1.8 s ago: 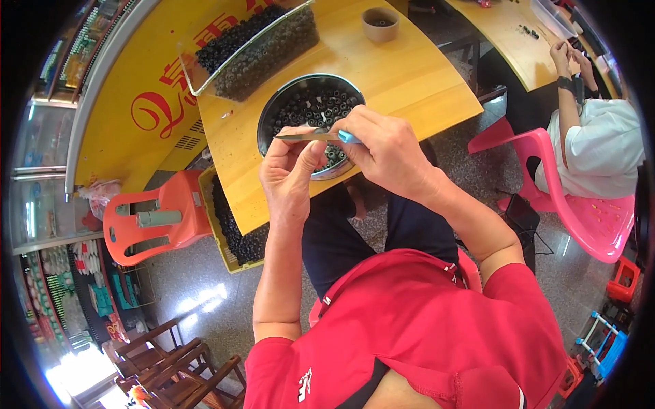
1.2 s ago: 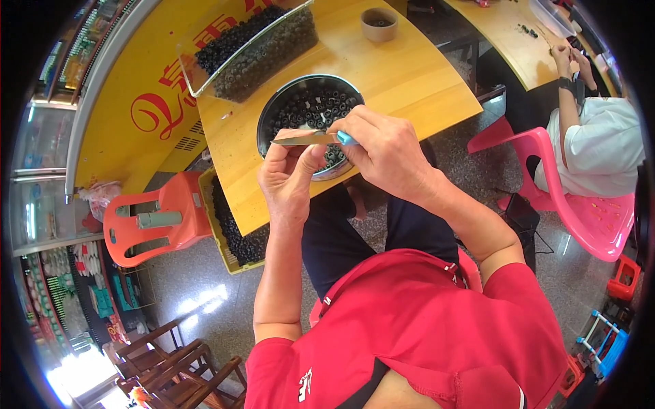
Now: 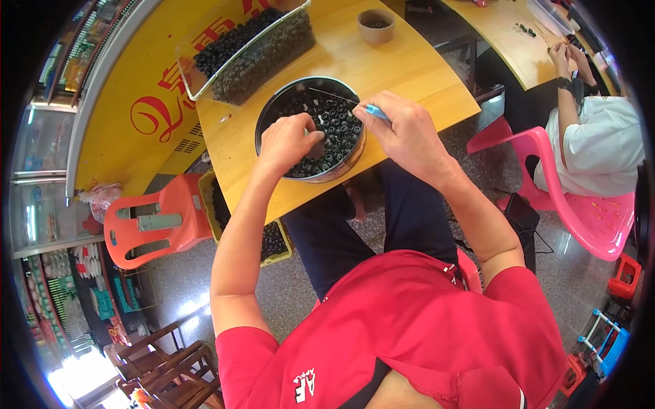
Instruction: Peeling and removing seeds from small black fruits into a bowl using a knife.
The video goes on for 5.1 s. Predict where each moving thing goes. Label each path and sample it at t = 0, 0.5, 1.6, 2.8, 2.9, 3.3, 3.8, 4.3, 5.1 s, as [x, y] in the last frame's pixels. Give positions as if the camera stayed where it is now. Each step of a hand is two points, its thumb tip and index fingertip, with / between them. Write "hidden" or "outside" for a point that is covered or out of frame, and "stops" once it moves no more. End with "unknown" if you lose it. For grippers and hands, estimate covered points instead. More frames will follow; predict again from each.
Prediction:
knife with blue handle: [358, 104] [354, 98] [329, 134] [337, 110] [338, 109] [367, 96] [365, 94] [355, 98] [352, 100]
left hand: [320, 133]/[309, 133] [326, 128]/[320, 122] [311, 144]/[306, 132] [317, 151]/[310, 140] [303, 145]/[303, 138] [291, 115]/[291, 118] [316, 129]/[308, 120] [326, 138]/[315, 126] [326, 136]/[319, 128]
right hand: [363, 113]/[367, 107] [350, 116]/[351, 117] [337, 140]/[335, 128] [328, 131]/[327, 143] [330, 128]/[329, 141] [354, 110]/[350, 123] [352, 110]/[348, 120] [335, 119]/[328, 123] [337, 116]/[330, 123]

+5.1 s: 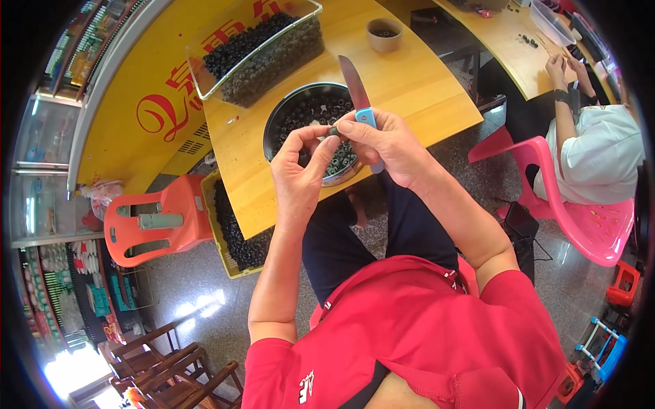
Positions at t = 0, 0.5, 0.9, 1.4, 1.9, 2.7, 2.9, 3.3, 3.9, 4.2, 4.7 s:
knife with blue handle: [362, 106] [339, 137] [336, 139] [343, 117] [351, 112] [337, 135] [337, 138] [343, 127] [349, 120] [358, 114] [360, 114]
small black fruit: [334, 132] [327, 133] [324, 135] [322, 141] [328, 141] [331, 130] [330, 131] [326, 135] [286, 131] [271, 125] hidden
left hand: [335, 141]/[328, 133] [324, 140]/[320, 129] [322, 145]/[318, 134] [323, 149]/[316, 142] [332, 148]/[324, 139] [330, 141]/[324, 135] [333, 142]/[328, 136] [331, 145]/[321, 138] [285, 131]/[291, 130] [287, 112]/[291, 117] [316, 130]/[304, 126]
right hand: [347, 122]/[339, 128] [345, 143]/[345, 132] [349, 142]/[345, 132] [336, 138]/[337, 140] [340, 132]/[339, 141] [350, 139]/[351, 131] [356, 140]/[352, 129] [355, 139]/[354, 129] [357, 131]/[358, 123] [364, 127]/[364, 120] [365, 127]/[366, 120]

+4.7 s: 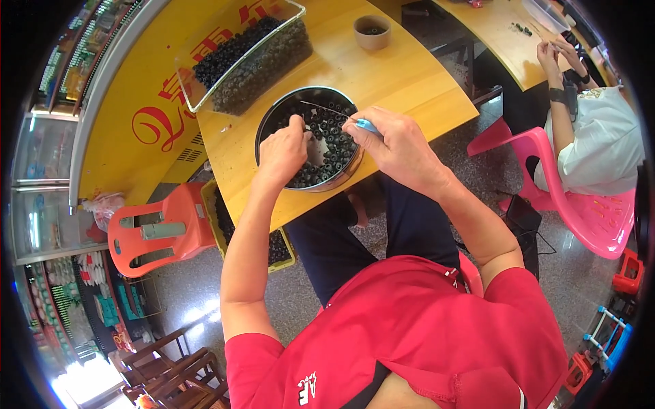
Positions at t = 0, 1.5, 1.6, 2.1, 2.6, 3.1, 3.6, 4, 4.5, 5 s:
knife with blue handle: [349, 118] [355, 107] [355, 106] [351, 105] [350, 106] [335, 118] [325, 139] [324, 143] [327, 144] [329, 129]
small black fruit: hidden [326, 127] [327, 129] [321, 131] [323, 132] [316, 137] [312, 135] [313, 136] [314, 142] [308, 154]
left hand: [309, 134]/[297, 130] [323, 135]/[324, 127] [326, 136]/[326, 127] [323, 141]/[320, 132] [324, 140]/[322, 133] [315, 144]/[313, 137] [311, 144]/[308, 139] [313, 145]/[309, 137] [310, 153]/[310, 143] [309, 162]/[307, 154]
right hand: [355, 130]/[356, 123] [335, 122]/[333, 121] [336, 120]/[334, 121] [334, 120]/[331, 127] [333, 120]/[330, 127] [331, 132]/[332, 130] [339, 144]/[335, 132] [342, 147]/[334, 131] [343, 145]/[338, 131] [317, 153]/[322, 159]

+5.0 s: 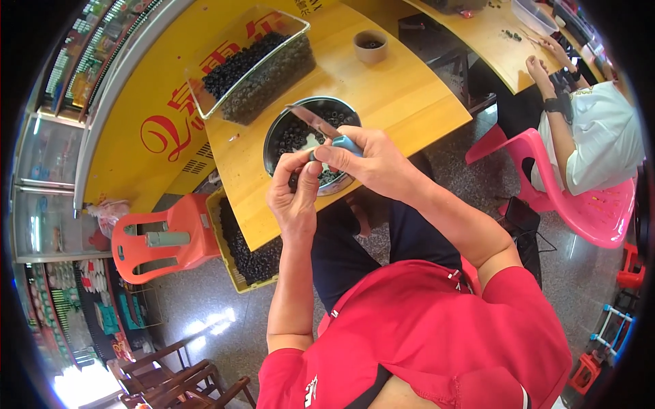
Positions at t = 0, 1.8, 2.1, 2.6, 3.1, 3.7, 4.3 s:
knife with blue handle: [332, 133] [385, 111] [377, 115] [379, 118] [360, 115] [349, 123] [326, 153]
small black fruit: hidden hidden hidden hidden [323, 132] [324, 148] [316, 148]
left hand: [314, 164]/[312, 157] [237, 263]/[246, 263] [213, 225]/[212, 220] [318, 144]/[317, 137] [315, 135]/[320, 127] [324, 158]/[325, 146] [316, 157]/[314, 147]
right hand: [322, 154]/[326, 161] [372, 120]/[373, 132] [367, 124]/[367, 135] [368, 126]/[366, 139] [348, 129]/[340, 131] [333, 149]/[334, 149] [338, 155]/[336, 145]

